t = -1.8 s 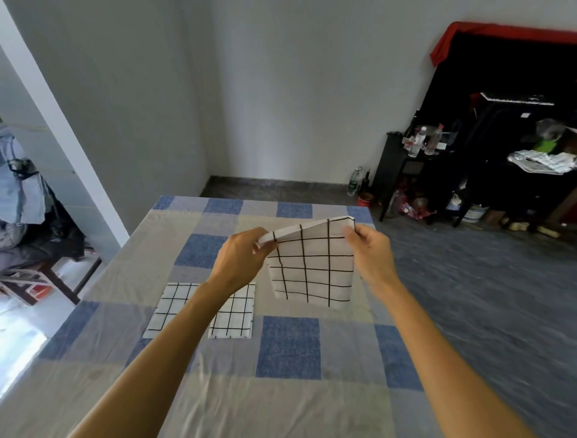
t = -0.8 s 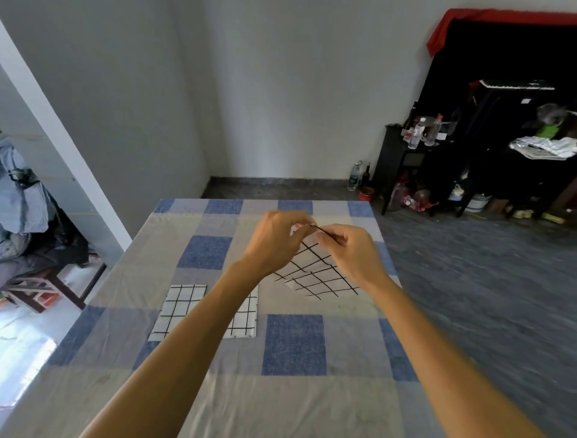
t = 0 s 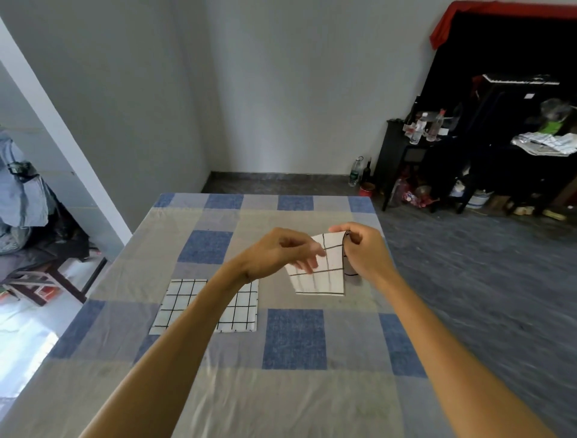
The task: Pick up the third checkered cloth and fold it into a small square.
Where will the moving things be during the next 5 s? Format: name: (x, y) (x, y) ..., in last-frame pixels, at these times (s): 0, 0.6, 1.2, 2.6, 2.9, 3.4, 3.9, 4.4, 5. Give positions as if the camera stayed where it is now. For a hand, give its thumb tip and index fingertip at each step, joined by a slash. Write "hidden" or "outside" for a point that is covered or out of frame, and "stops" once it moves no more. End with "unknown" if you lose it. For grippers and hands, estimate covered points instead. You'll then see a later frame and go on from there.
white checkered cloth: (321, 266) (318, 275) (315, 267) (309, 260) (311, 259) (315, 256) (294, 245) (312, 224) (305, 221)
left hand: (323, 246)/(325, 255) (310, 244)/(312, 243) (300, 247)/(301, 247) (293, 241)/(294, 234) (298, 246)/(296, 243) (293, 244)/(299, 246) (266, 231)/(273, 234) (299, 252)/(293, 246) (305, 260)/(298, 258)
right hand: (342, 235)/(328, 231) (333, 238)/(320, 231) (335, 224)/(331, 228) (331, 251)/(320, 250) (326, 241)/(321, 240) (328, 236)/(323, 238) (318, 266)/(313, 270) (334, 249)/(329, 249) (340, 235)/(335, 245)

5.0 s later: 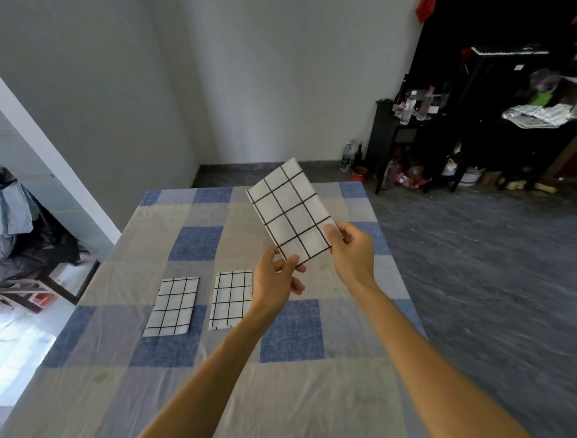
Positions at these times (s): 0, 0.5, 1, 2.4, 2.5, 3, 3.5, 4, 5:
white checkered cloth: (291, 212) (306, 260) (300, 265) (313, 261) (309, 261) (311, 265) (308, 272) (304, 269) (310, 286)
left hand: (294, 252)/(287, 251) (304, 243)/(305, 230) (295, 229)/(298, 230) (274, 262)/(275, 261) (268, 264)/(269, 264) (297, 241)/(294, 230) (260, 273)/(264, 274) (292, 250)/(294, 246) (305, 261)/(304, 251)
right hand: (329, 225)/(324, 235) (312, 230)/(314, 241) (306, 224)/(305, 230) (317, 223)/(316, 226) (313, 224)/(311, 227) (307, 229)/(305, 236) (313, 237)/(311, 241) (302, 240)/(305, 240) (304, 251)/(309, 261)

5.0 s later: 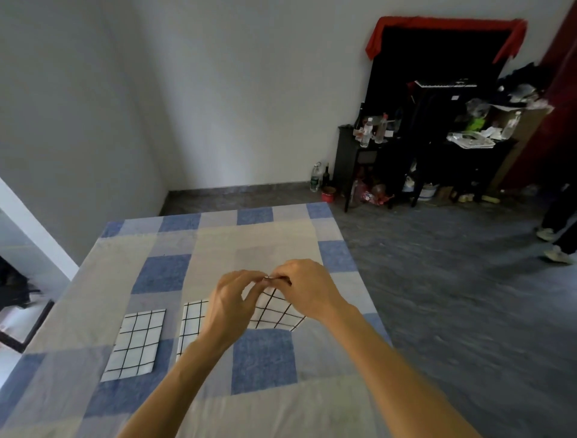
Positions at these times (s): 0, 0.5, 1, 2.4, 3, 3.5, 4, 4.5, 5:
white checkered cloth: (273, 309) (239, 334) (252, 308) (272, 312) stops
white checkered cloth: (193, 325) (193, 325) (193, 325) (193, 325) (193, 325) (193, 325) (193, 325) (193, 325) (151, 288)
left hand: (267, 284)/(266, 275) (221, 302)/(224, 298) (228, 290)/(229, 288) (253, 323)/(252, 323) (259, 321)/(252, 307) (268, 326)/(259, 309) (273, 342)/(270, 320) (214, 363)/(209, 336) (175, 377)/(186, 343)
right hand: (265, 274)/(272, 284) (259, 308)/(269, 318) (267, 292)/(268, 292) (288, 317)/(292, 324) (288, 320)/(293, 307) (274, 325)/(281, 313) (277, 323)/(281, 310) (233, 337)/(237, 311) (202, 353)/(205, 339)

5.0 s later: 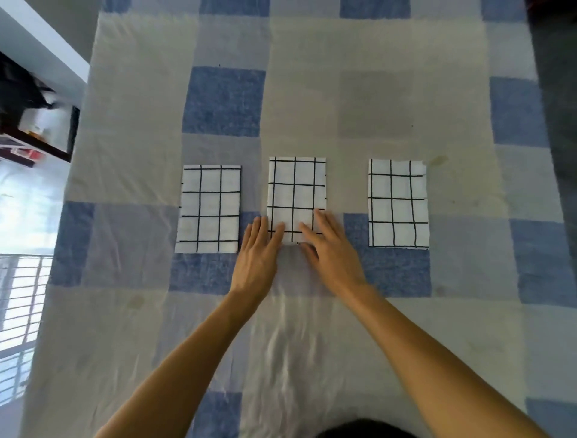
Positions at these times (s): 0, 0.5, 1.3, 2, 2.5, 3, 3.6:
white checkered cloth: (209, 209) (209, 209) (209, 209) (209, 209) (211, 209) (211, 202) (210, 196)
left hand: (265, 257)/(276, 222) (284, 237)/(278, 216) (275, 252)/(287, 233) (241, 218)/(233, 201) (211, 251)/(197, 227) (205, 237)/(198, 224) (215, 238)/(196, 216)
right hand: (303, 241)/(302, 221) (306, 241)/(307, 218) (318, 239)/(320, 237) (292, 202)/(303, 176) (234, 170)/(237, 161) (235, 156)/(235, 160) (236, 162)/(242, 150)

